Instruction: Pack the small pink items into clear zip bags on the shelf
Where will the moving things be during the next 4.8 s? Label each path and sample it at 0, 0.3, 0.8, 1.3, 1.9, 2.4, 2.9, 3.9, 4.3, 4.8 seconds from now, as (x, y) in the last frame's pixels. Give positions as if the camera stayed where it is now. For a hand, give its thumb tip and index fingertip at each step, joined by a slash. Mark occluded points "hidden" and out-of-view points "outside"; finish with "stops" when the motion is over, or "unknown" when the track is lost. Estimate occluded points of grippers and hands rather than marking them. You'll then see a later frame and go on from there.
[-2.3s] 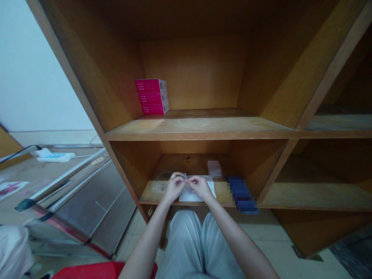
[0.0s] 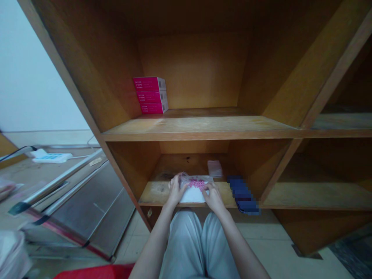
right hand: (205, 190)/(204, 190) (204, 191)/(204, 194) (204, 192)/(203, 194) (187, 174)/(187, 175) (197, 175)/(196, 176) (193, 171)/(192, 172) (183, 175)/(184, 177) (193, 177)/(192, 178) (193, 177)/(193, 178) (188, 169)/(188, 171)

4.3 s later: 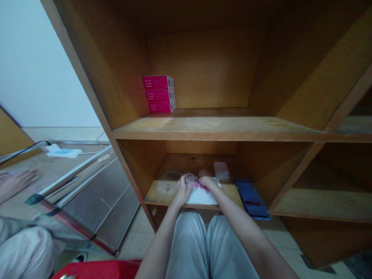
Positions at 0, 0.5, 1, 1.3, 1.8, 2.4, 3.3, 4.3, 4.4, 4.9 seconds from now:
right hand: (199, 178)/(198, 178) (194, 169)/(194, 171) (189, 176)/(189, 178) (193, 170)/(192, 172) (199, 180)/(198, 179) (200, 180)/(199, 180) (189, 176)/(190, 180) (202, 179)/(200, 179) (202, 179)/(200, 179) (199, 175)/(198, 176)

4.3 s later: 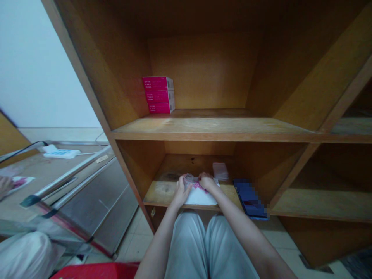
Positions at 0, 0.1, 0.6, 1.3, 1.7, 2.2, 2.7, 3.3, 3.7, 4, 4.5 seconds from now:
right hand: (201, 179)/(199, 180) (201, 179)/(199, 180) (198, 176)/(197, 176) (189, 174)/(189, 178) (201, 179)/(199, 180) (202, 181)/(199, 181) (200, 180)/(198, 181) (189, 176)/(189, 179) (188, 178)/(189, 181) (187, 176)/(187, 180) (201, 178)/(200, 180)

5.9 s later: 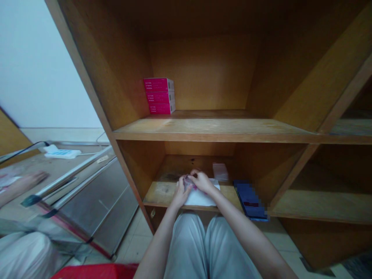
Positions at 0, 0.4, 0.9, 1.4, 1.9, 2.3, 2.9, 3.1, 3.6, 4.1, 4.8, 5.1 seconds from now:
clear zip bag: (188, 183) (188, 183) (185, 183) (188, 189) (187, 191) (192, 191) (192, 192) (191, 194) (191, 196) (190, 197) (191, 194) (190, 193)
left hand: (191, 186)/(188, 177) (191, 186)/(188, 177) (190, 185)/(184, 175) (186, 180)/(187, 180) (184, 181)/(185, 181) (186, 183)/(188, 183) (187, 185)/(188, 186) (187, 186)/(188, 186) (189, 186)/(189, 187) (189, 187)/(189, 188) (189, 185)/(189, 187) (187, 185)/(187, 185)
right hand: (190, 176)/(190, 178) (189, 177)/(190, 183) (188, 182)/(187, 182) (192, 179)/(191, 180) (193, 181)/(193, 183) (196, 181)/(197, 183) (195, 183)/(195, 185) (194, 184)/(195, 186) (192, 185)/(192, 187) (191, 186)/(189, 187) (193, 185)/(190, 187) (193, 183)/(190, 187)

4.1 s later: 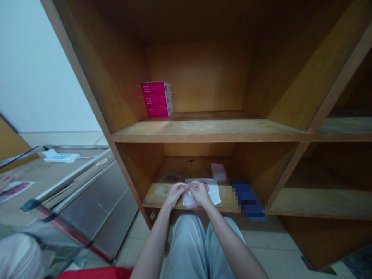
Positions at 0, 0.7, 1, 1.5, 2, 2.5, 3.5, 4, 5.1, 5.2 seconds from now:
clear zip bag: (189, 198) (190, 195) (189, 194) (193, 179) (187, 173) (182, 173) stops
clear zip bag: hidden hidden hidden hidden hidden (218, 171) (219, 169) (212, 169) (196, 191) (196, 191)
left hand: (188, 187)/(188, 188) (187, 186)/(188, 187) (186, 185)/(186, 186) (182, 181)/(183, 180) (178, 183)/(175, 179) (184, 188)/(186, 182) (185, 189)/(187, 183) (185, 184)/(185, 180) (196, 181)/(196, 185) (196, 182)/(196, 185)
right hand: (189, 186)/(188, 187) (191, 186)/(189, 187) (191, 183)/(189, 187) (197, 168)/(195, 171) (191, 167)/(188, 168) (194, 168)/(192, 165) (218, 173)/(219, 169) (219, 179)/(216, 174) (210, 187)/(198, 183) (208, 187)/(198, 183)

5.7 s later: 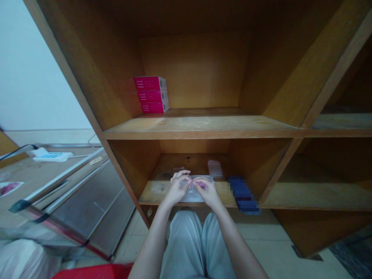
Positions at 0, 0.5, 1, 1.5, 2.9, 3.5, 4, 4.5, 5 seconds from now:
clear zip bag: (192, 188) (191, 187) (188, 186) (184, 179) stops
left hand: (190, 182)/(192, 184) (186, 183)/(187, 184) (191, 190)/(191, 172) (188, 182)/(185, 173) (188, 184)/(183, 175) stops
right hand: (195, 184)/(192, 183) (197, 183)/(193, 182) (192, 189)/(189, 177) (207, 178)/(204, 176) (204, 179)/(202, 179) (203, 176)/(201, 175) (203, 189)/(203, 191) (200, 173)/(200, 175) (206, 173)/(203, 173)

